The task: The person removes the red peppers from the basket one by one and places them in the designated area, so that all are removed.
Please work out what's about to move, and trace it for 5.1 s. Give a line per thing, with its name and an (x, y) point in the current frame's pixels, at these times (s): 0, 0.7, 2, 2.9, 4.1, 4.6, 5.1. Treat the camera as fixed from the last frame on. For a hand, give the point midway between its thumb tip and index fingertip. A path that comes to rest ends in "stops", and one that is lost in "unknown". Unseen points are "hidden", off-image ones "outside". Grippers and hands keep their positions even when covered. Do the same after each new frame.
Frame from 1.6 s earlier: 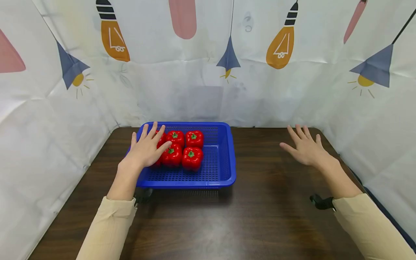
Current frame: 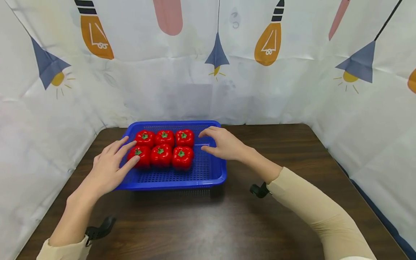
red bell pepper: (183, 157) (183, 157) (181, 158) (187, 157) (228, 126) (237, 132) (236, 139)
left hand: (128, 151) (113, 164) (110, 170) (111, 170) unknown
right hand: (194, 144) (177, 155) (171, 162) (178, 160) (222, 126) (233, 133) (231, 140)

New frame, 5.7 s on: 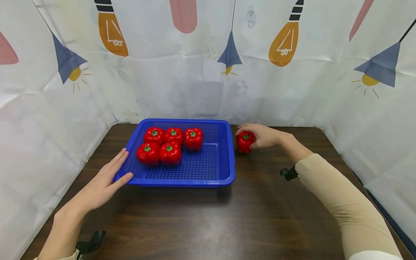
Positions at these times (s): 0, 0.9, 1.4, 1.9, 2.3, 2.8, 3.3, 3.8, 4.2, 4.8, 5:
red bell pepper: (194, 139) (194, 139) (194, 139) (194, 139) (192, 140) (192, 140) (196, 135) (214, 126) (232, 120) (257, 122) (262, 125)
right hand: (239, 141) (218, 126) (194, 131) (183, 138) (183, 140) (185, 140) (189, 135) (207, 125) (225, 119) (253, 122) (259, 125)

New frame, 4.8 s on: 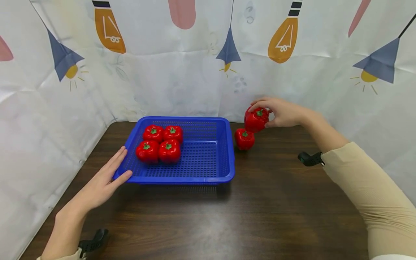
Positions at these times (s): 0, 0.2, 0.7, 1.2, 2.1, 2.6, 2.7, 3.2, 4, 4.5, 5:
red bell pepper: (256, 119) (261, 122) (268, 128) (265, 135) (262, 138) stops
right hand: (252, 119) (258, 122) (263, 127) (260, 133) (259, 137) (259, 133) (258, 130) (240, 122) (196, 130) (173, 144) (162, 151)

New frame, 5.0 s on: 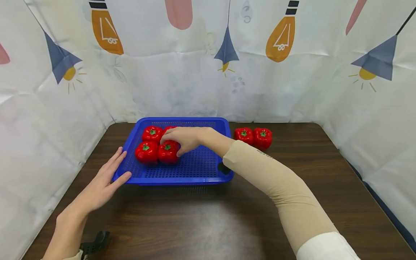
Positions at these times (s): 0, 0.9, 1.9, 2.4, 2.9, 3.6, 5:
red bell pepper: (168, 152) (169, 154) (180, 149) (197, 137) (227, 129) (266, 125) (282, 140)
right hand: (161, 152) (161, 157) (173, 150) (191, 139) (223, 129) (264, 126) (279, 140)

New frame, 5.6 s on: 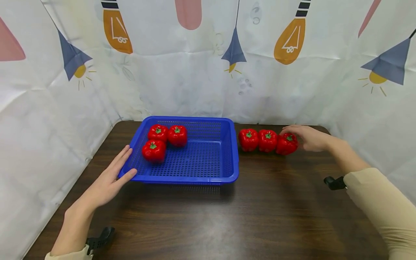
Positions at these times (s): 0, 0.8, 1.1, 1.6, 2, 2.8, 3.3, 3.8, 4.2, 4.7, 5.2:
red bell pepper: (177, 136) (177, 136) (177, 136) (177, 136) (177, 136) (177, 136) (174, 137) (177, 138) (180, 139) (187, 135) (202, 130)
right hand: (286, 141) (269, 126) (251, 123) (218, 122) (192, 126) (169, 135) (166, 138) (168, 137) (171, 140) (178, 136) (193, 131)

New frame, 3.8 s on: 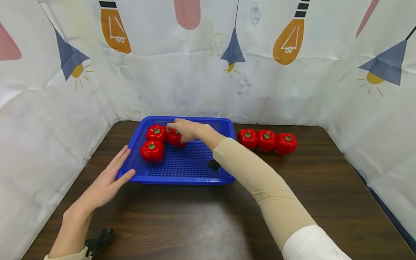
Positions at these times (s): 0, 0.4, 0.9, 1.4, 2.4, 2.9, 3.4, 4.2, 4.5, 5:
red bell pepper: (176, 138) (179, 140) (186, 136) (201, 130) (244, 127) (260, 137) (257, 151) (253, 155) stops
right hand: (167, 138) (170, 140) (177, 136) (193, 131) (237, 128) (253, 138) (251, 154) (247, 159) (245, 158) (247, 155)

